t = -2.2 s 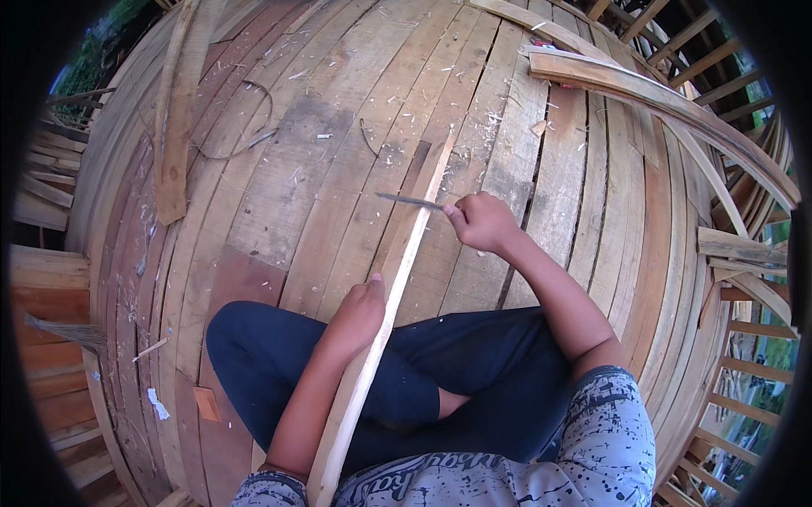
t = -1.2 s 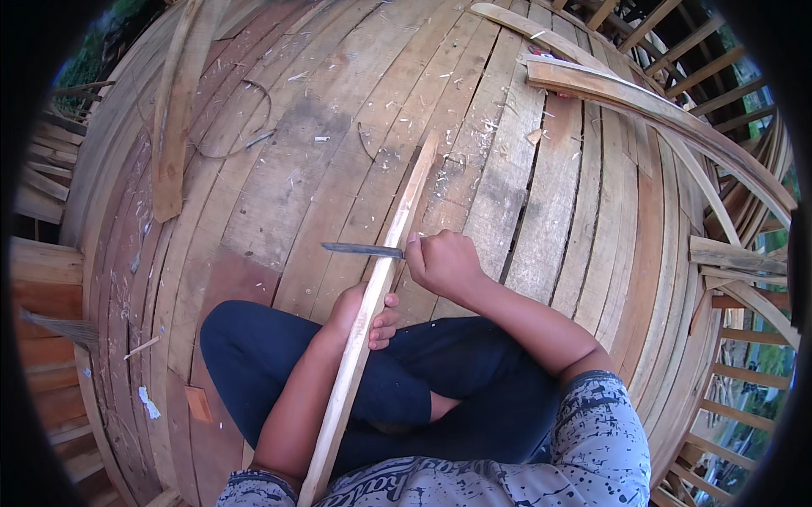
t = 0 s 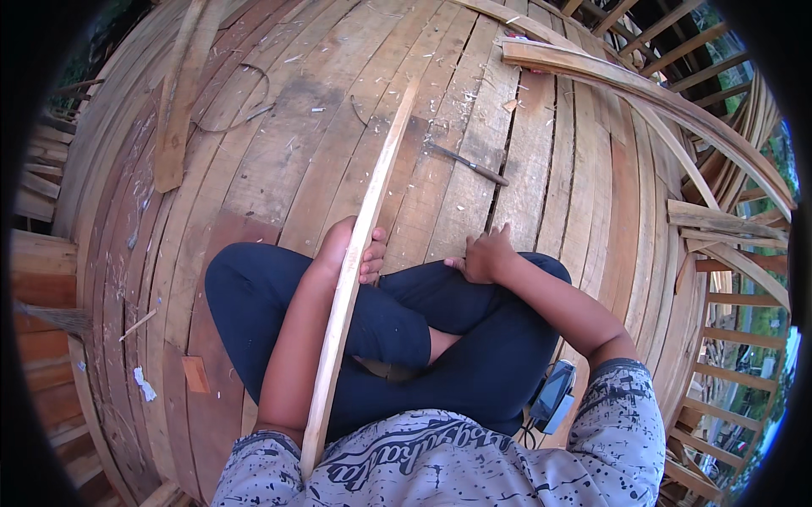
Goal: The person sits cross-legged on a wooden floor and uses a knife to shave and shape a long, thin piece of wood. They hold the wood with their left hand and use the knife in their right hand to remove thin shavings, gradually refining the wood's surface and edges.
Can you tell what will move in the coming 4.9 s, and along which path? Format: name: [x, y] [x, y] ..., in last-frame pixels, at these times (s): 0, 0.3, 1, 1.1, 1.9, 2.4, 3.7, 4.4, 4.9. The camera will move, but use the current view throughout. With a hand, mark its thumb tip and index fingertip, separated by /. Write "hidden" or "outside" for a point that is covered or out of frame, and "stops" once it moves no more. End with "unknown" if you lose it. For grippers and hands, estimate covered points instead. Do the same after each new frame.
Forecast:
long thin pale wooden stick: [351, 265] [351, 271] [353, 271] [348, 270] [358, 264] [359, 263] [357, 249] [362, 247] [367, 249]
knife with dark handle: [466, 164] [466, 164] [466, 164] [466, 164] [466, 164] [466, 164] [450, 206] [484, 141] [448, 129]
right hand: [441, 274]/[443, 244] [412, 313]/[408, 283] [410, 265]/[384, 255] [416, 197]/[405, 170] [459, 201]/[474, 219] [442, 177]/[451, 202] [467, 203]/[466, 191] [486, 159]/[491, 152] [457, 149]/[463, 149]

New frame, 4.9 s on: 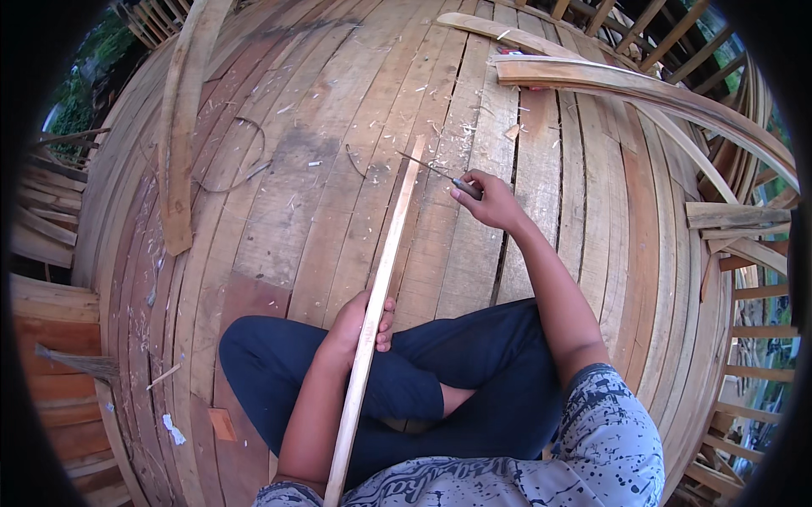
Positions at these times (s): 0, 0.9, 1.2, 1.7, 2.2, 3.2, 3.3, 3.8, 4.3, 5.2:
long thin pale wooden stick: [373, 314] [361, 311] [366, 312] [370, 316] [360, 315] [380, 306] [381, 310] [388, 298] [393, 304] [390, 294]
knife with dark handle: [445, 176] [387, 256] [379, 287] [414, 208] [381, 273] [421, 191] [426, 195] [432, 183] [439, 184] [433, 180]
left hand: [378, 286]/[389, 306] [365, 275]/[382, 295] [365, 273]/[384, 298] [379, 288]/[389, 306] [367, 275]/[381, 293] [387, 289]/[395, 309] [386, 293]/[393, 312] [389, 297]/[397, 316] [389, 301]/[396, 322] [385, 300]/[393, 322]
right hand: [459, 194]/[466, 192] [408, 264]/[417, 264] [393, 269]/[413, 289] [426, 210]/[434, 230] [398, 250]/[417, 265] [435, 192]/[448, 225] [437, 188]/[451, 222] [440, 184]/[455, 219] [438, 186]/[458, 220] [441, 179]/[461, 215]

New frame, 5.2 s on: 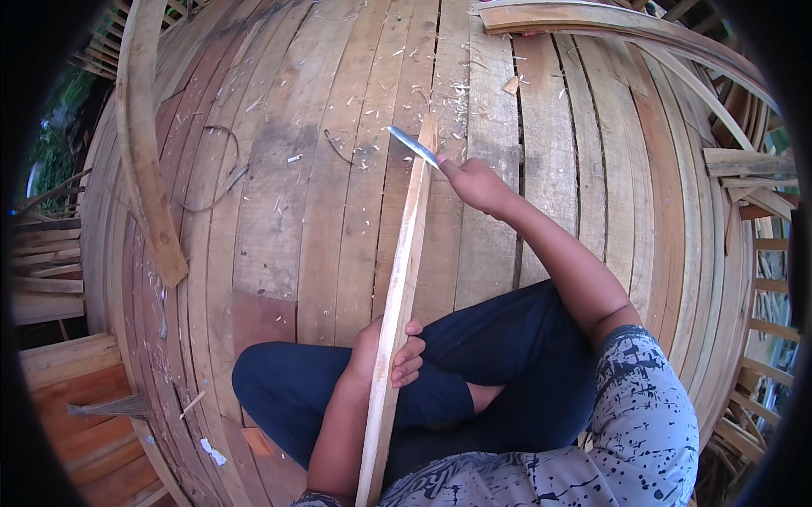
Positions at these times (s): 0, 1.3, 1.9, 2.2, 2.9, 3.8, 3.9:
knife with dark handle: [429, 157] [419, 166] [413, 165] [411, 176] [415, 165] [427, 165] [428, 164]
right hand: [438, 154]/[467, 192] [427, 165]/[457, 204] [435, 149]/[459, 187] [424, 166]/[453, 200] [428, 159]/[458, 197] stops

